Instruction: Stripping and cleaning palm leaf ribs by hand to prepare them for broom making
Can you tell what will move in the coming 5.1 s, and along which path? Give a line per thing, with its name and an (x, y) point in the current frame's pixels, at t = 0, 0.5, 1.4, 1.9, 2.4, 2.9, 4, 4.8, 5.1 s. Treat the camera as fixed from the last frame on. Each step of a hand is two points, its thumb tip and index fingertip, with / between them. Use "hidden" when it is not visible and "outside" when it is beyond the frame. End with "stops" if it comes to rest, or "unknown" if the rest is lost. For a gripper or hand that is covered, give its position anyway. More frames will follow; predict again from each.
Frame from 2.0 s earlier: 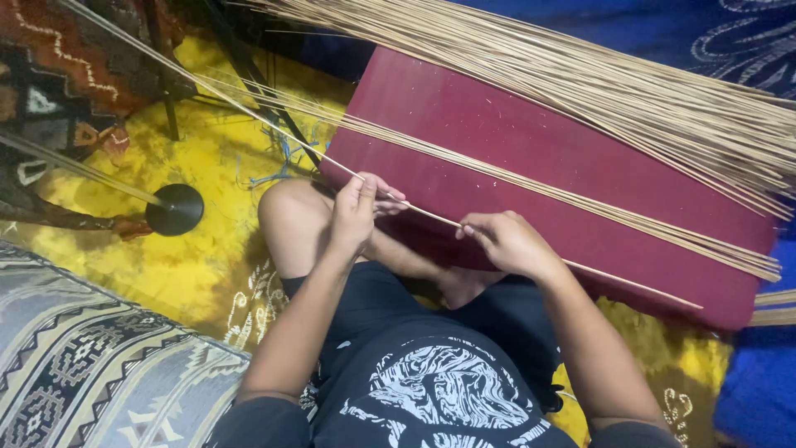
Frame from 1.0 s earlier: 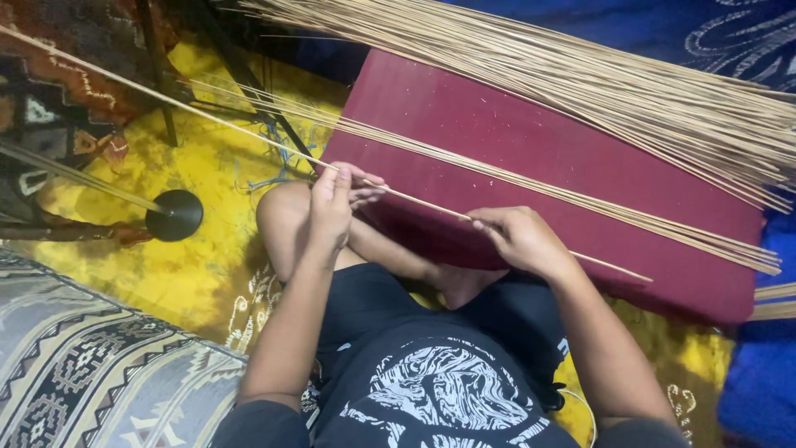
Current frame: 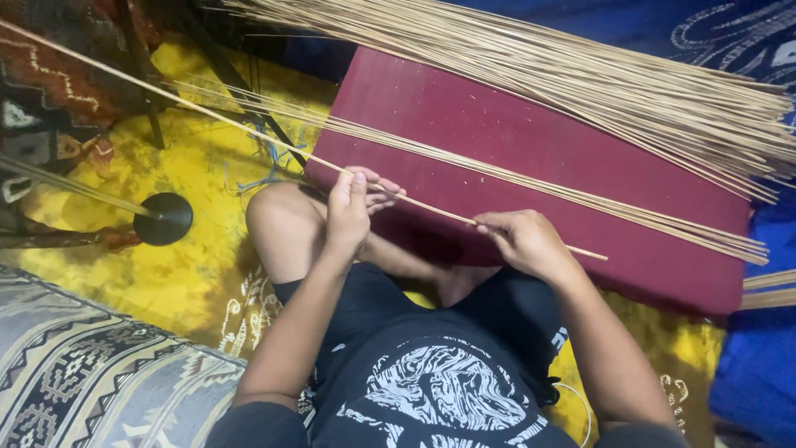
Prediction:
single palm leaf rib: (280, 143) (281, 145) (305, 150) (310, 156) (320, 162) (330, 163) (414, 208) (440, 223) (444, 226)
left hand: (354, 173)/(370, 175) (350, 168)/(367, 169) (329, 161)/(345, 162) (325, 163)/(340, 164) (299, 155)/(315, 153) (307, 152)/(319, 147) (503, 230)/(506, 223) (590, 250)/(592, 244) (625, 257)/(617, 252)
right hand: (485, 230)/(473, 228) (503, 230)/(488, 222) (523, 246)/(506, 242) (541, 252)/(527, 253) (557, 242)/(545, 242) (562, 245)/(544, 236) (639, 255)/(627, 245) (645, 260)/(634, 254) (645, 263)/(647, 254)

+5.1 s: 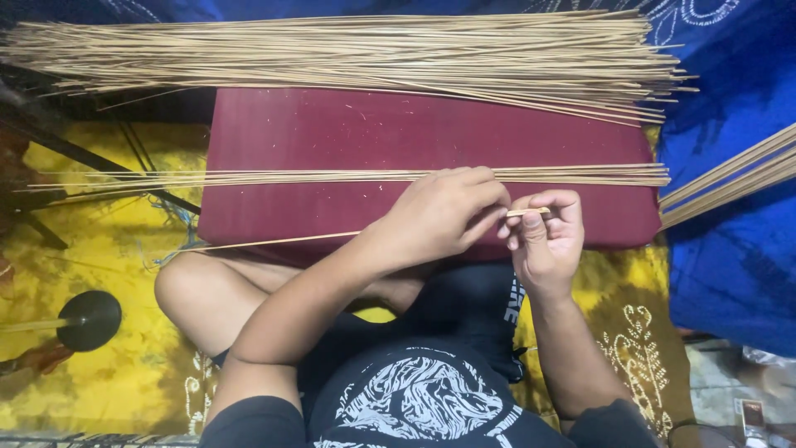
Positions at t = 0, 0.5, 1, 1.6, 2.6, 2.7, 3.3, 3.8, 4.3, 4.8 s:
single palm leaf rib: (341, 234) (295, 241) (285, 243) (298, 238) (341, 236) (342, 235) (327, 240) (291, 249) (283, 248) (297, 241)
left hand: (501, 212)/(496, 209) (506, 208)/(502, 210) (502, 209)/(500, 207) (485, 207)/(478, 207) (468, 226)/(475, 225) (467, 226)/(474, 226) (473, 230)/(467, 228) (475, 238)/(468, 232) (474, 231)/(465, 228) (475, 221)/(467, 220)
right hand: (533, 209)/(535, 200) (530, 208)/(532, 204) (523, 206)/(525, 200) (540, 200)/(540, 196) (516, 224)/(511, 217) (514, 224)/(507, 219) (502, 224)/(496, 220) (500, 226)/(496, 220) (503, 218)/(497, 214) (504, 213)/(497, 210)

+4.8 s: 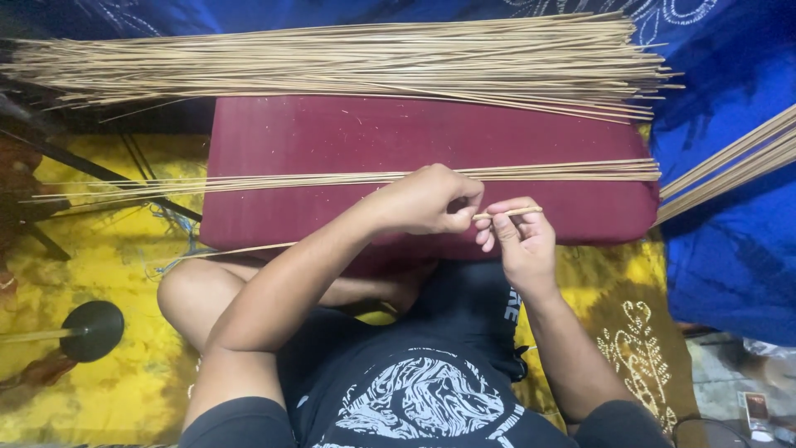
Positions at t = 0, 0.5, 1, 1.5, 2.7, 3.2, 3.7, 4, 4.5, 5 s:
single palm leaf rib: (294, 244) (324, 235) (302, 245) (314, 239) (324, 237) (316, 237) (344, 228) (348, 227) (365, 222) (348, 223)
left hand: (469, 220)/(461, 219) (472, 210)/(472, 205) (470, 214)/(465, 208) (471, 206)/(465, 198) (473, 189)/(471, 193) (442, 167)/(467, 152) (495, 192)/(489, 191) (493, 193)/(486, 189) (399, 95)/(408, 40) (491, 187)/(494, 184)
right hand: (498, 211)/(491, 208) (510, 200)/(502, 197) (504, 200)/(499, 196) (498, 203)/(492, 200) (497, 199)/(494, 185) (498, 195)/(503, 160) (498, 197)/(501, 162) (531, 178)/(526, 177) (525, 182)/(525, 181) (521, 175)/(518, 176)

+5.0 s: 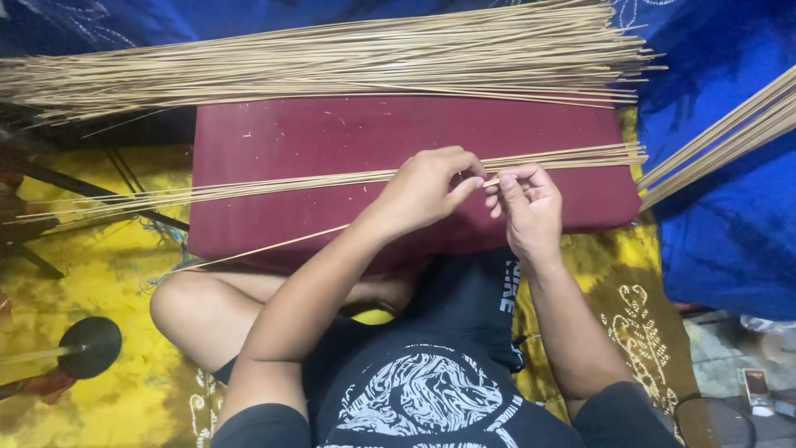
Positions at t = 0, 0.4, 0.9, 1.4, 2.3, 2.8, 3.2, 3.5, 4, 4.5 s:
single palm leaf rib: (336, 229) (291, 248) (283, 248) (288, 243) (344, 232) (344, 228) (325, 228) (343, 227) (340, 226) (334, 223)
left hand: (474, 186)/(478, 183) (478, 186)/(475, 188) (482, 186)/(479, 184) (467, 157)/(465, 161) (413, 203)/(412, 211) (308, 133)/(318, 131) (417, 199)/(420, 206) (345, 166)/(350, 176) (250, 144)/(263, 119) (438, 191)/(443, 200)
right hand: (505, 172)/(503, 173) (503, 175)/(503, 175) (506, 172)/(505, 171) (512, 170)/(511, 174) (514, 177)/(511, 176) (521, 175)/(517, 174) (522, 175)/(517, 173) (527, 174)/(524, 174) (525, 168)/(521, 169) (525, 167)/(523, 167)

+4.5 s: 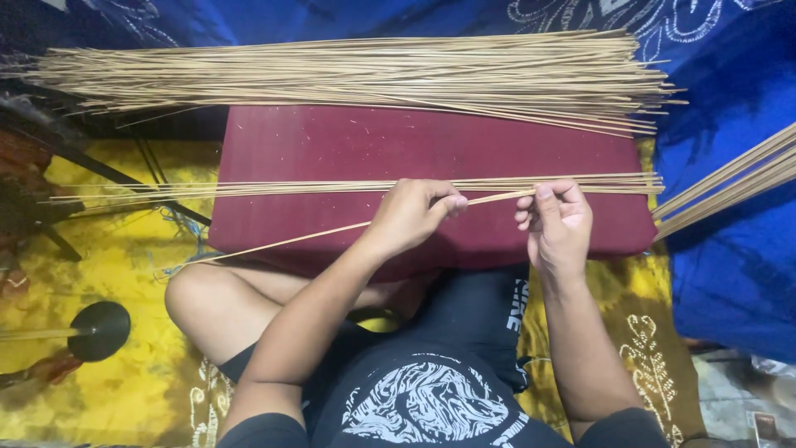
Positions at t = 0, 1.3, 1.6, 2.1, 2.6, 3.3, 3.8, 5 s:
single palm leaf rib: (353, 227) (338, 238) (311, 248) (314, 244) (321, 241) (323, 245) (279, 255) (382, 229)
left hand: (459, 202)/(463, 212) (511, 191)/(513, 200) (515, 199)/(512, 200) (518, 202)/(512, 203) (505, 196)/(508, 193) (503, 206)/(501, 205) (507, 208)/(503, 209) (487, 153)/(485, 155)
right hand: (545, 184)/(543, 184) (547, 190)/(544, 192) (544, 193)/(540, 195) (543, 194)/(540, 196) (546, 193)/(543, 196) (537, 196)/(537, 197) stops

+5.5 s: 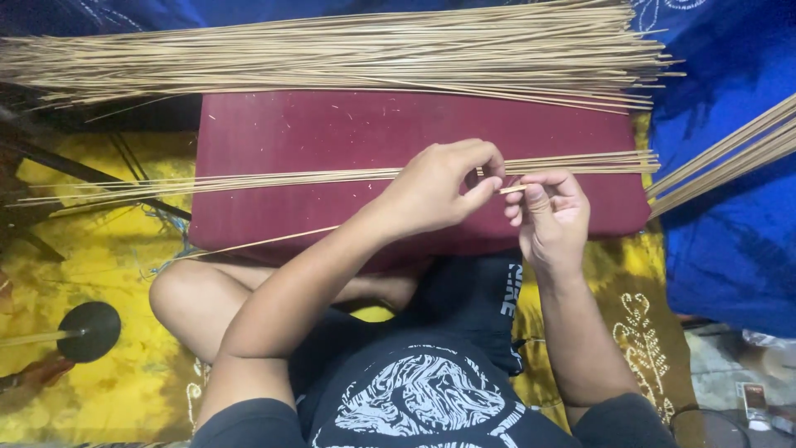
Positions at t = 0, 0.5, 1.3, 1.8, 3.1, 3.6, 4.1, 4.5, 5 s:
single palm leaf rib: (333, 228) (290, 238) (289, 237) (293, 237) (305, 238) (329, 230) (390, 218) (400, 217) (428, 207)
left hand: (493, 187)/(493, 184) (502, 189)/(496, 192) (503, 187)/(497, 195) (511, 188)/(503, 190) (497, 196)/(493, 194) (479, 191)/(474, 191) (225, 139)/(231, 143) (5, 166)/(16, 156) (435, 176)/(449, 172)
right hand: (535, 181)/(530, 177) (528, 184)/(528, 181) (530, 190)/(530, 185) (528, 189)/(533, 184) (539, 184)/(544, 184) (550, 182)/(554, 182) (600, 176)/(601, 176) (615, 171)/(622, 171) (612, 163)/(608, 165)

